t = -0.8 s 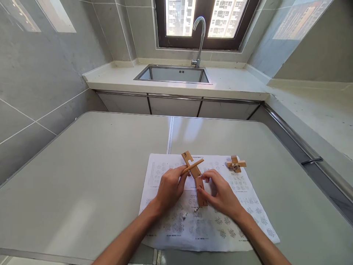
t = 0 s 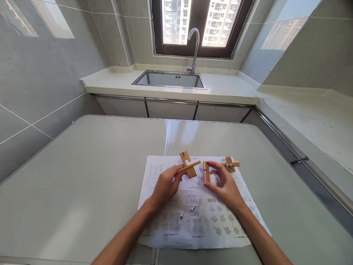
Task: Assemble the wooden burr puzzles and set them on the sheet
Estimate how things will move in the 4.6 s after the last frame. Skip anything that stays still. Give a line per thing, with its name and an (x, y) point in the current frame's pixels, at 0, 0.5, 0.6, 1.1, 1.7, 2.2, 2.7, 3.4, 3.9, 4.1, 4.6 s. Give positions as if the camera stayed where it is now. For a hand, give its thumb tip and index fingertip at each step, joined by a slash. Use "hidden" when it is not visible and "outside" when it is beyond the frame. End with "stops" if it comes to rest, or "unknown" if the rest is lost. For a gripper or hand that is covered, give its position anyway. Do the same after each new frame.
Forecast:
cross-shaped wooden burr puzzle: (189, 166) (196, 175) (198, 178) (199, 179) (196, 180) (195, 182) (192, 182) (200, 173) (199, 173) stops
notched wooden puzzle piece: (206, 173) (214, 172) (213, 173) (210, 173) (201, 180) (200, 182) (197, 183) hidden hidden hidden hidden
left hand: (183, 172)/(187, 171) (188, 176)/(193, 188) (190, 179)/(195, 191) (192, 178)/(194, 191) (190, 173)/(188, 191) (190, 174)/(188, 189) (187, 173)/(186, 186) (198, 186)/(192, 196) (196, 184)/(194, 194) (196, 185)/(193, 194) (196, 189)/(192, 198)
right hand: (204, 182)/(208, 164) (227, 179)/(208, 162) (225, 182)/(206, 162) (220, 184)/(206, 164) (200, 194)/(199, 169) (199, 196)/(198, 170) (197, 195)/(196, 171) (212, 173)/(203, 167) (210, 174)/(201, 168) (210, 174)/(200, 169) (210, 177)/(199, 169)

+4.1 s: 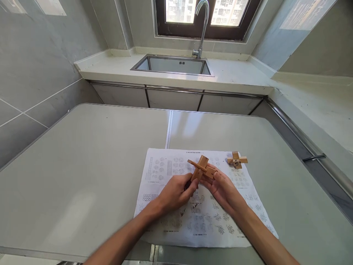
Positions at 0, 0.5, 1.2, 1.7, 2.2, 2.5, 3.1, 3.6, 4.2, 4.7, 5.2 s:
cross-shaped wooden burr puzzle: (201, 169) (200, 171) (201, 171) (200, 171) (197, 170) (200, 173) (206, 171) (205, 170) (204, 175) (217, 157) (219, 152)
left hand: (198, 181)/(194, 191) (199, 186)/(194, 195) (198, 185)/(194, 194) (198, 182)/(194, 184) (198, 182)/(194, 187) (197, 184)/(196, 186) (200, 187)/(195, 194) (202, 185)/(194, 192) (194, 175)/(189, 185) (192, 170)/(192, 182) (193, 171)/(192, 182)
right hand: (215, 171)/(203, 164) (215, 174)/(203, 164) (216, 172)/(203, 163) (213, 171)/(202, 163) (210, 174)/(200, 164) (205, 179)/(200, 165) (216, 171)/(203, 164) (217, 167)/(200, 164) (209, 171)/(206, 175) (220, 165)/(223, 163) (223, 163)/(224, 162)

